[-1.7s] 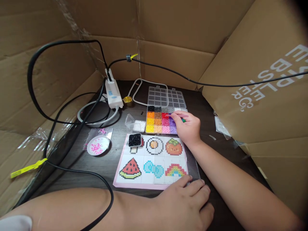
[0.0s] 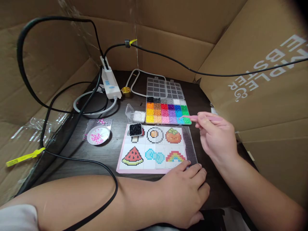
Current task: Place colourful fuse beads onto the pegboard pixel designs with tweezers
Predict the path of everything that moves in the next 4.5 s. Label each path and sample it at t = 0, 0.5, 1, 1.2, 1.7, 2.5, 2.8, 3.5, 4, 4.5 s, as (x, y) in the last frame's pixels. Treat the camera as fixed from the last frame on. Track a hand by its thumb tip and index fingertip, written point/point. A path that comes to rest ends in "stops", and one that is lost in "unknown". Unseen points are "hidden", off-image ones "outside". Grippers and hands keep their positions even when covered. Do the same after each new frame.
pink tweezers: (198, 118) (194, 130) (190, 132) (190, 132) (189, 132) (189, 132) (189, 132) (188, 132) (192, 129) (193, 126)
right hand: (197, 113)/(197, 116) (189, 127)/(187, 129) (186, 129)/(184, 131) (186, 129)/(185, 130) (185, 129)/(184, 131) (185, 130)/(183, 131) (184, 130)/(183, 131) (184, 130)/(183, 131) (187, 127)/(186, 129) (188, 123)/(186, 124)

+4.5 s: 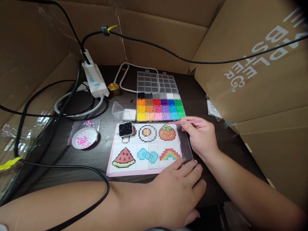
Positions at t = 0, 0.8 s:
pink tweezers: (186, 122) (193, 116)
right hand: (180, 119)/(179, 121) (193, 110)/(188, 112)

